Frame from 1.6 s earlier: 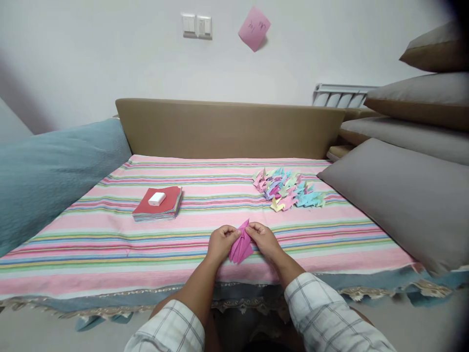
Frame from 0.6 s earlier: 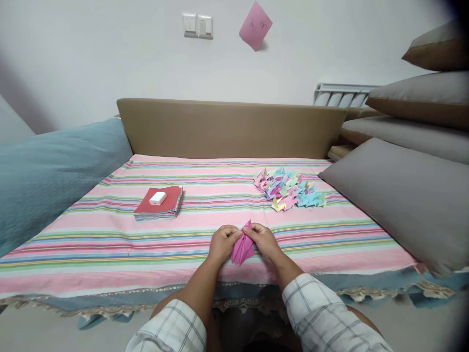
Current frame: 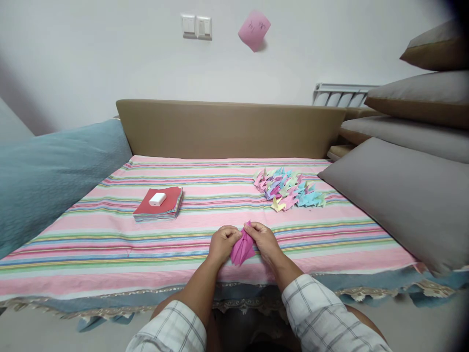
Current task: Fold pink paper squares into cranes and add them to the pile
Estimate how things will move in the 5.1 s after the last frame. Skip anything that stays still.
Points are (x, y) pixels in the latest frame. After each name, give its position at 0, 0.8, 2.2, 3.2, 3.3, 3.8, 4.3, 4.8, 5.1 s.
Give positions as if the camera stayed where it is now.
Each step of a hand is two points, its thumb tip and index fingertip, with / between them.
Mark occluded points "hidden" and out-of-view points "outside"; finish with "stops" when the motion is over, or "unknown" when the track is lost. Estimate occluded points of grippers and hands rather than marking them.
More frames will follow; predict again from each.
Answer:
left hand: (241, 233)/(241, 237) (241, 234)/(242, 237) (240, 229)/(240, 233) (239, 230)/(240, 233) (238, 233)/(240, 239) (237, 237)/(238, 240) (235, 239)/(235, 238) (235, 243)/(238, 239) (235, 246)/(238, 238)

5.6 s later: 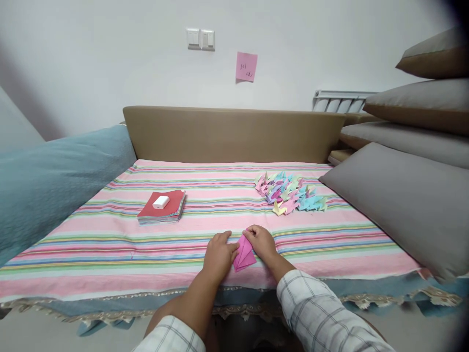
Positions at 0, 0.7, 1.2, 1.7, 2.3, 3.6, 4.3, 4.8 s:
magenta folded origami paper: (244, 253) (244, 249) (244, 243) (242, 242) stops
left hand: (237, 252)/(241, 247) (247, 254)/(243, 249) (236, 246)/(241, 238) (253, 277)/(249, 245) (250, 280)/(251, 247) stops
right hand: (245, 231)/(246, 236) (246, 230)/(246, 235) (256, 232)/(257, 231) (257, 233)/(258, 236) (258, 233)/(258, 235) (257, 231)/(260, 240) (263, 236)/(260, 233) (259, 246)/(255, 241)

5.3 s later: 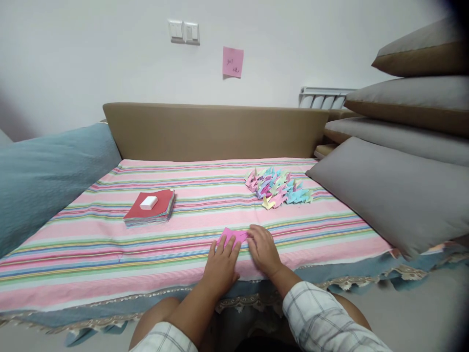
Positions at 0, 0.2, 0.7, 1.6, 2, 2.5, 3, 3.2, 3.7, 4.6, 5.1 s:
right hand: (250, 238)/(246, 231) (239, 249)/(233, 233) (238, 250)/(232, 236) (234, 241)/(232, 238) (236, 241)/(232, 238) (235, 241)/(232, 238) (235, 241)/(232, 239) (236, 241)/(232, 238) (236, 240)/(232, 238) (247, 235)/(246, 223) (240, 245)/(235, 232)

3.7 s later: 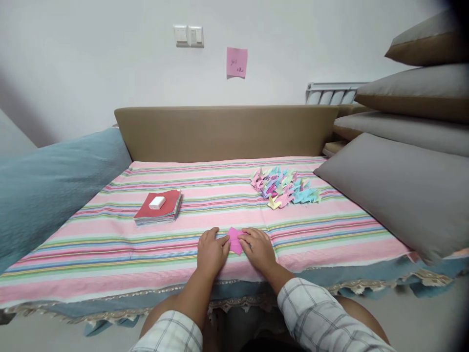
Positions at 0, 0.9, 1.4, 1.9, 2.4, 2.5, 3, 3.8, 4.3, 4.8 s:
magenta folded origami paper: (234, 241) (240, 235) (236, 233) (236, 236) (237, 234) (236, 235) (238, 241) (240, 236) (245, 233) (240, 230)
right hand: (241, 240)/(237, 237) (252, 235)/(252, 223) (245, 245)/(240, 232) (241, 252)/(240, 233) (243, 257)/(240, 234) (244, 258)/(241, 234) (245, 257)/(241, 234) (246, 234)/(244, 225) (261, 226)/(254, 222) (247, 262)/(245, 236)

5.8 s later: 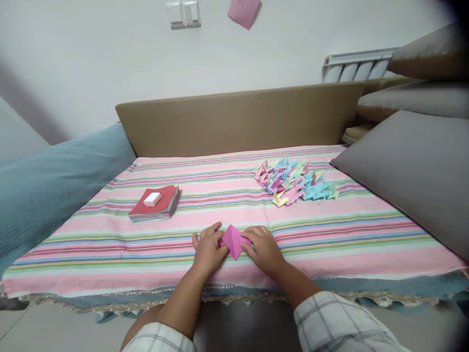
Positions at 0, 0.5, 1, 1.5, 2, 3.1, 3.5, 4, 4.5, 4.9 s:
magenta folded origami paper: (234, 241) (233, 242) (234, 242) (232, 243) (232, 242) (244, 238) (246, 238) (243, 239) (240, 240) (238, 240)
left hand: (224, 245)/(230, 240) (227, 244)/(234, 237) (230, 239)/(235, 236) (239, 265)/(236, 232) (238, 254)/(238, 234) (242, 246)/(244, 246) (243, 246)/(243, 241) (241, 247)/(237, 246) (235, 246)/(232, 250) (231, 249)/(231, 245)
right hand: (242, 243)/(240, 235) (241, 245)/(237, 236) (241, 247)/(237, 237) (242, 246)/(238, 237) (243, 247)/(239, 238) (253, 230)/(249, 225) (256, 230)/(249, 226) (249, 243)/(250, 247) (247, 242)/(250, 246) (245, 242)/(249, 247)

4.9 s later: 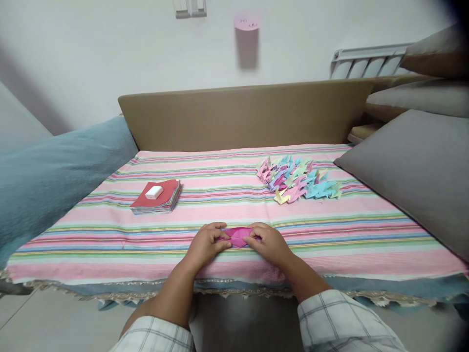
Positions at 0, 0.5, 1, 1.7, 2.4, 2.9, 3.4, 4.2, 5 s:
left hand: (231, 243)/(231, 240) (228, 241)/(225, 245) (228, 241)/(223, 246) (223, 238)/(217, 242) (224, 254)/(233, 249) (235, 263)/(247, 248) (233, 262)/(246, 247) stops
right hand: (245, 237)/(249, 242) (243, 239)/(247, 244) (241, 240)/(247, 245) (241, 240)/(249, 246) (241, 241)/(248, 245) (250, 236)/(251, 242) (252, 238)/(253, 242) (251, 245)/(258, 240) (251, 240)/(257, 244)

